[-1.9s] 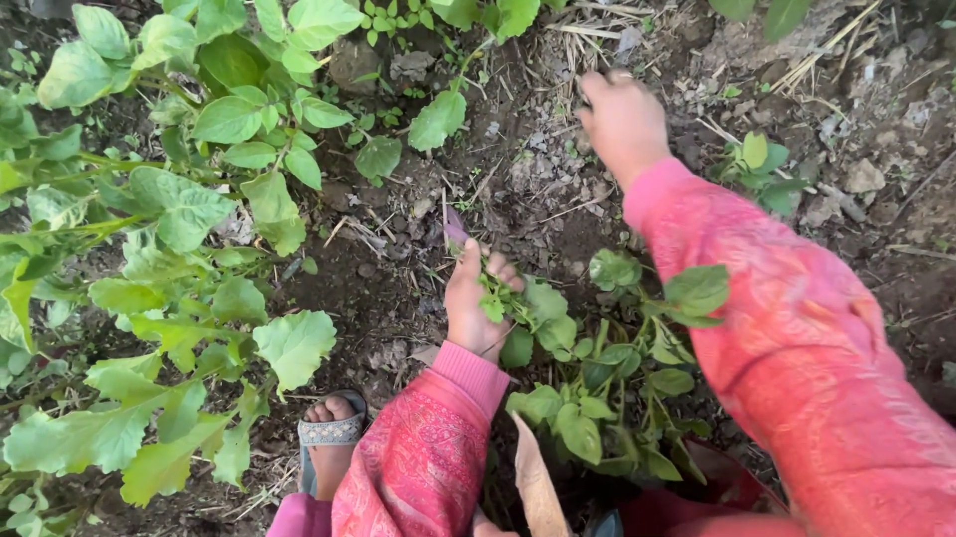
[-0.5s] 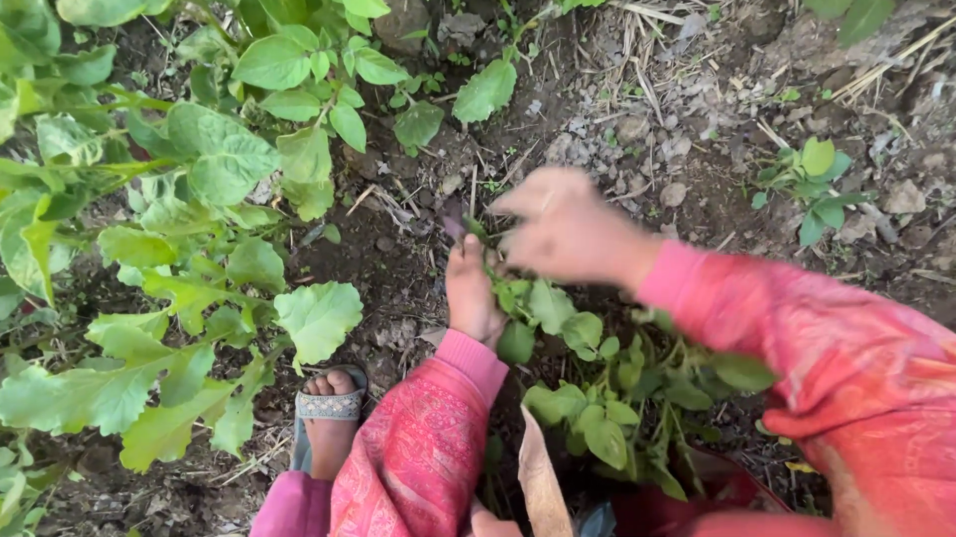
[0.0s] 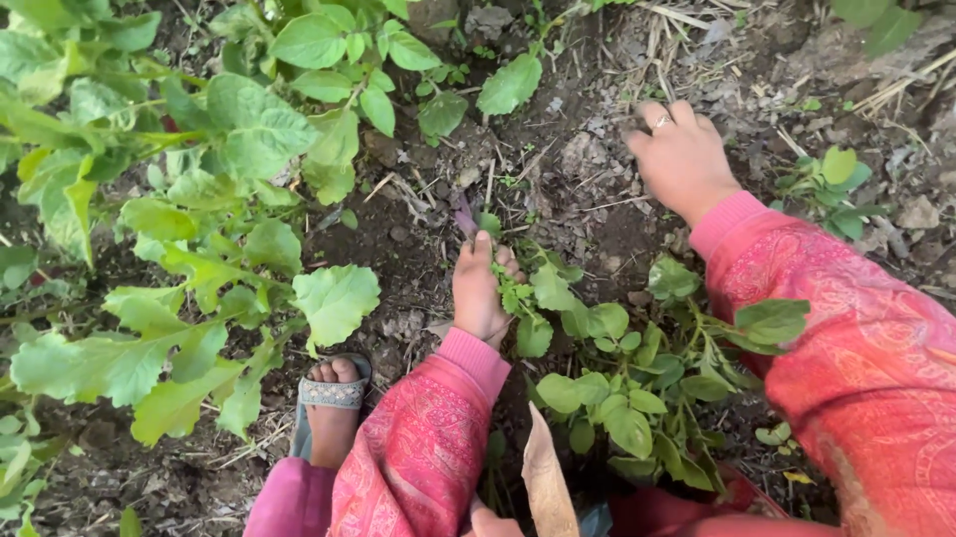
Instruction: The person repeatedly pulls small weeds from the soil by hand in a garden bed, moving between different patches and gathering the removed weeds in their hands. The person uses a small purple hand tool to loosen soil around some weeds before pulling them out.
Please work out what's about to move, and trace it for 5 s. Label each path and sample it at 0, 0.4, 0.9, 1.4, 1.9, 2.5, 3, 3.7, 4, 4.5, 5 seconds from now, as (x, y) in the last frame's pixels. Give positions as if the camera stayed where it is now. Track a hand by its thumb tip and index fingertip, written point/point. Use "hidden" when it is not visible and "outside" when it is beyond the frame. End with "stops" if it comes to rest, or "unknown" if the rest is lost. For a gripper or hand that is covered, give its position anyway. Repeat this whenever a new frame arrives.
small purple hand tool: (465, 221) (468, 221) (483, 241) (497, 247) (498, 245) (501, 242) (499, 246) (493, 253) (479, 252) (418, 246) (343, 186)
bunch of green weeds: (515, 289) (514, 287) (527, 304) (538, 316) (539, 316) (539, 312) (537, 316) (531, 314) (522, 313) (478, 309) (380, 292)
left hand: (482, 232)/(488, 244) (484, 234)/(493, 236) (495, 249)/(505, 259) (507, 255)/(513, 265) (511, 254)/(518, 266) (514, 250)/(520, 262) (513, 254)/(520, 267) (505, 256)/(513, 269) (493, 262)/(504, 269) (424, 258)/(452, 262) (359, 215)/(370, 220)
right hand: (663, 160)/(629, 136) (655, 152)/(649, 144) (537, 230)/(532, 224) (533, 203)/(533, 200) (568, 194)/(564, 194) (533, 198)/(538, 191) (517, 193)/(510, 176) (511, 194)/(518, 185) (496, 183)/(508, 184) (453, 275)/(454, 270) (452, 199)/(451, 170)

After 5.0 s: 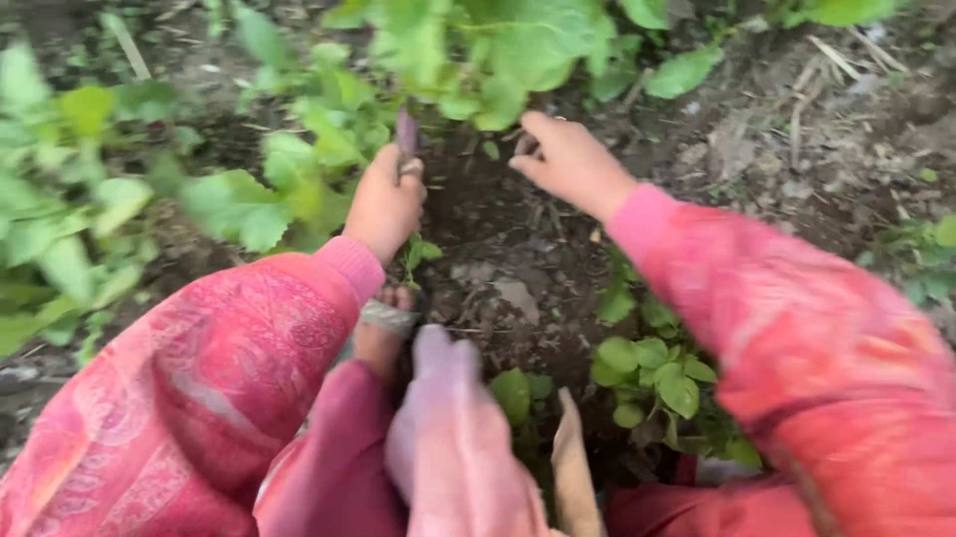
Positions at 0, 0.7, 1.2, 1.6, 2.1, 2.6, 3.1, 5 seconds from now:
small purple hand tool: (406, 133) (485, 180) (476, 181) (460, 172) (529, 145) (486, 110) (497, 111) outside
bunch of green weeds: (417, 246) (471, 271) (472, 277) (476, 265) (515, 245) (472, 216) (480, 217) hidden
left hand: (415, 165)/(423, 173) (483, 194)/(497, 208) (482, 205)/(494, 218) (470, 199)/(486, 202) (528, 196)/(509, 150) (480, 166)/(457, 95) (495, 162)/(467, 83) (546, 7)/(525, 1)
right hand: (515, 165)/(520, 138) (503, 220)/(519, 226) (509, 166)/(513, 132) (499, 212)/(504, 219) (545, 128)/(532, 110) (513, 125)/(513, 92) (515, 93)/(525, 63) (646, 94)/(640, 68)

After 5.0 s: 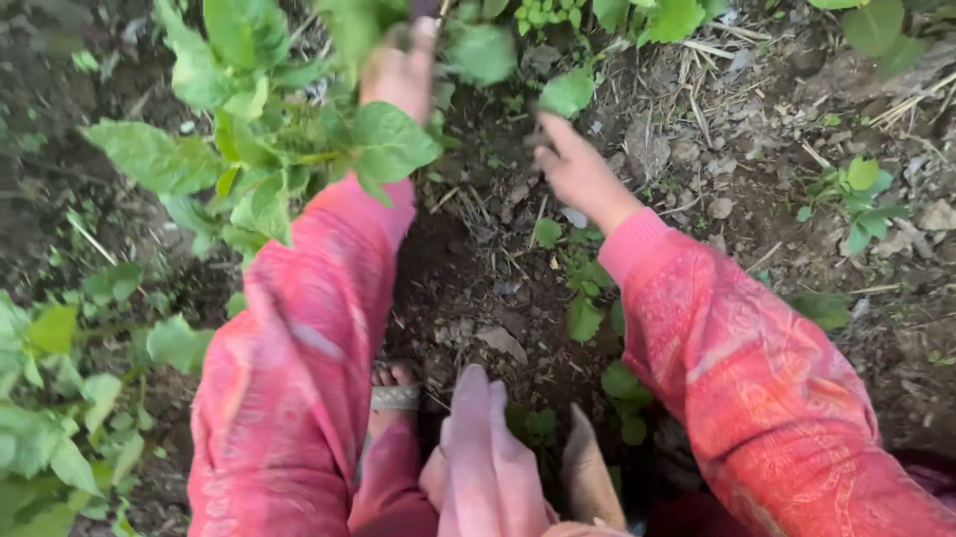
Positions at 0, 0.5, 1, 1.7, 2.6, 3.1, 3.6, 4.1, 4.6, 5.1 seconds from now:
small purple hand tool: (424, 7) outside outside outside outside outside outside outside stops
bunch of green weeds: hidden (405, 126) (407, 111) (443, 125) (458, 123) (453, 116) (457, 116) (484, 136) (461, 103) (458, 105)
small bright green seedling: (548, 12) (548, 12) (548, 12) (548, 12) (548, 12) (548, 12) (548, 12) (548, 12) (548, 12) outside
left hand: (434, 79)/(416, 74) (388, 2)/(393, 45) outside/(393, 44) (429, 13)/(442, 61) (468, 44)/(465, 53) (447, 15)/outside (453, 21)/(435, 3) (483, 34)/(489, 66) outside/(454, 5) outside/(444, 11)
right hand: (539, 147)/(532, 119) (493, 155)/(517, 127) (527, 123)/(527, 121) (512, 85)/(510, 77) (567, 85)/(578, 51) (533, 93)/(545, 85) (514, 90)/(517, 68) (514, 83)/(510, 79) (551, 26)/(596, 10) outside

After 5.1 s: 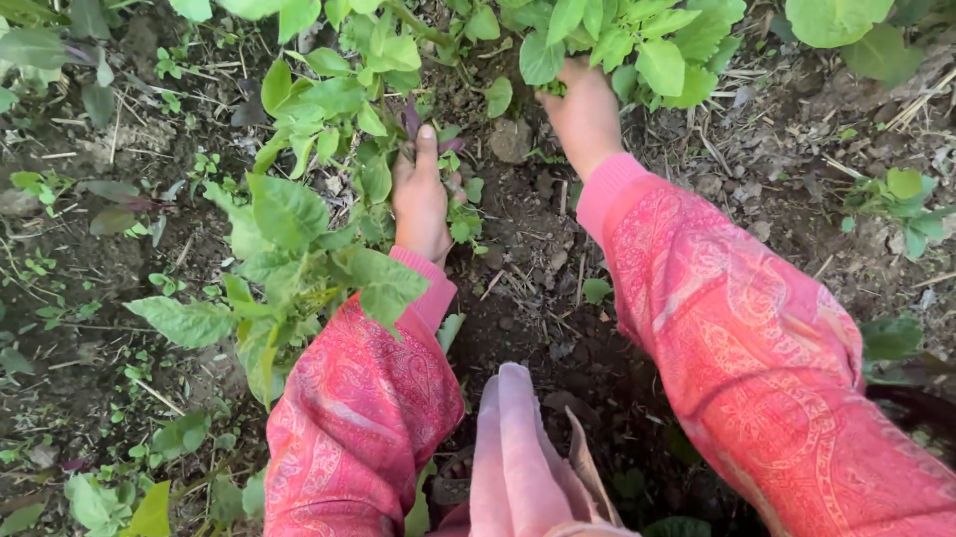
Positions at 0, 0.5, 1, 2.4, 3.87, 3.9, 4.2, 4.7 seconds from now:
small purple hand tool: (411, 118) (473, 139) (443, 137) (444, 125) (435, 117) stops
bunch of green weeds: (463, 216) (502, 237) (477, 228) stops
small bright green seedling: (553, 87) (537, 166) hidden hidden hidden hidden hidden hidden
weed with a broad serrated leaf: (618, 187) (618, 187) (618, 187) (618, 187) (649, 177) (658, 171) (576, 141) (603, 135)
left hand: (424, 130)/(435, 139) (470, 153)/(485, 166) (468, 151)/(459, 159) (465, 145)/(471, 166) (448, 136)/(457, 159) (447, 135)/(457, 159) (454, 133)/(464, 160) (458, 140)/(467, 154)
right hand: (540, 100)/(554, 69) (510, 179)/(513, 167) (535, 160)/(532, 137) (525, 165)/(538, 148) (578, 186)/(575, 205) (586, 181)/(585, 192) (563, 174)/(580, 153) (575, 162)/(587, 129)

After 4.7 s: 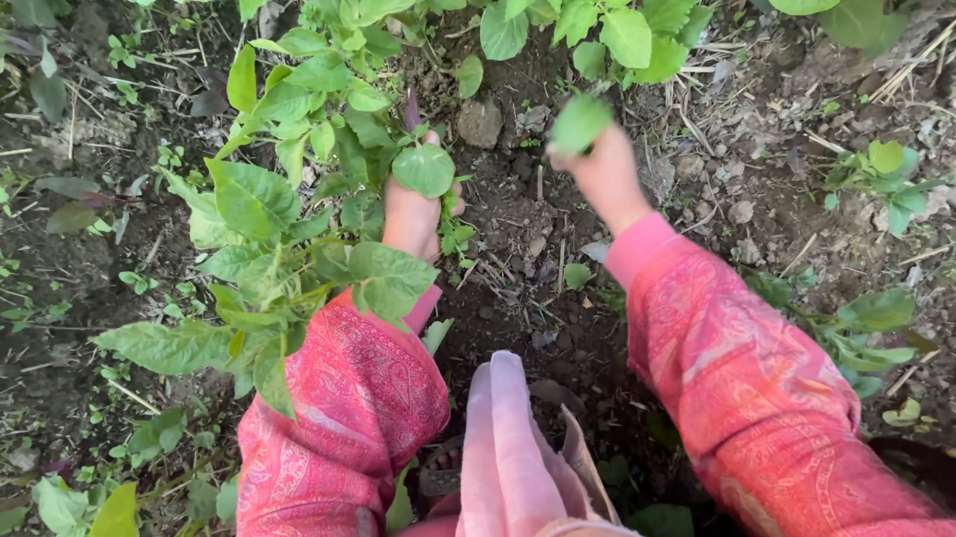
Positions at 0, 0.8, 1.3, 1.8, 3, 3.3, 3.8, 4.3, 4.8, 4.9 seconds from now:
small purple hand tool: (412, 110) (413, 113) (415, 117) (445, 140) (451, 126) (453, 131) (456, 131) (450, 134) (476, 146) (482, 149)
bunch of green weeds: (454, 227) (458, 230) (460, 231) (493, 226) (478, 240) (481, 244) (481, 247) (486, 240) (506, 246) (511, 240)
weed with a broad serrated leaf: (578, 124) (591, 66) (684, 134) (684, 134) hidden hidden hidden hidden hidden hidden
left hand: (433, 134)/(444, 148) (436, 135)/(446, 144) (438, 136)/(449, 150) (470, 154)/(478, 179) (468, 179)/(477, 184) (474, 175)/(479, 191) (480, 162)/(481, 188) (471, 152)/(478, 160) (497, 149)/(507, 167) (502, 155)/(502, 161)
right hand: (555, 152)/(566, 118) (565, 115)/(567, 107) (556, 98)/(562, 74) (508, 177)/(508, 168) (545, 152)/(553, 144) (531, 127)/(551, 93) (522, 114)/(520, 108) (509, 146)/(506, 140) (543, 69)/(561, 58) (532, 107)/(540, 106)

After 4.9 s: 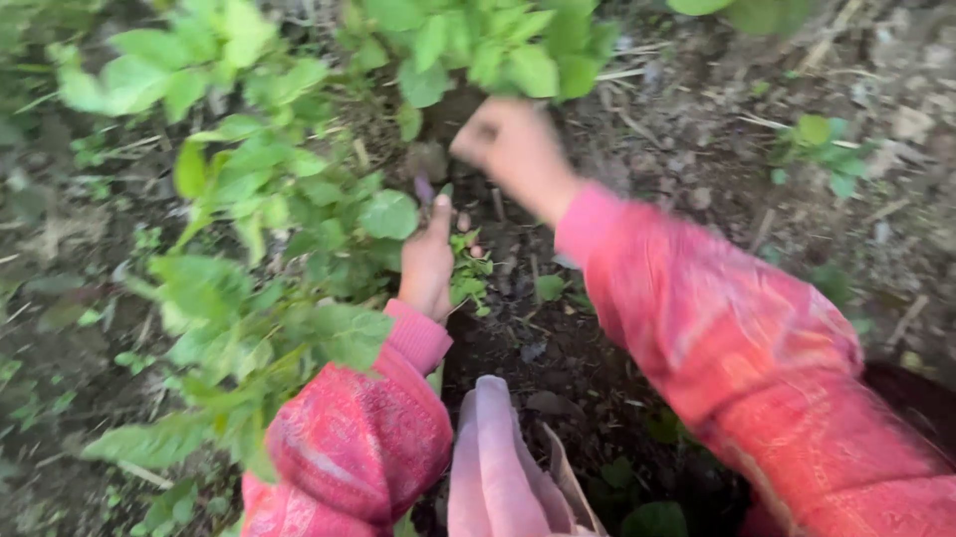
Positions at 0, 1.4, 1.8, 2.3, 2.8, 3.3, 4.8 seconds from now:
small purple hand tool: (424, 188) (618, 204) (542, 179) (524, 16) hidden hidden outside
bunch of green weeds: (468, 268) (640, 318) (567, 285) (540, 127) hidden hidden (612, 127)
left hand: (443, 191)/(447, 195) (619, 213)/(630, 218) (549, 201)/(559, 204) (535, 31)/(532, 59) (594, 94)/(572, 77) (532, 80)/(504, 55) (611, 3)/(613, 21)
right hand: (464, 142)/(472, 139) (684, 238)/(678, 230) (862, 277)/(804, 261) (876, 180)/(837, 175) (823, 49)/(795, 57) (624, 15)/outside (657, 1)/outside

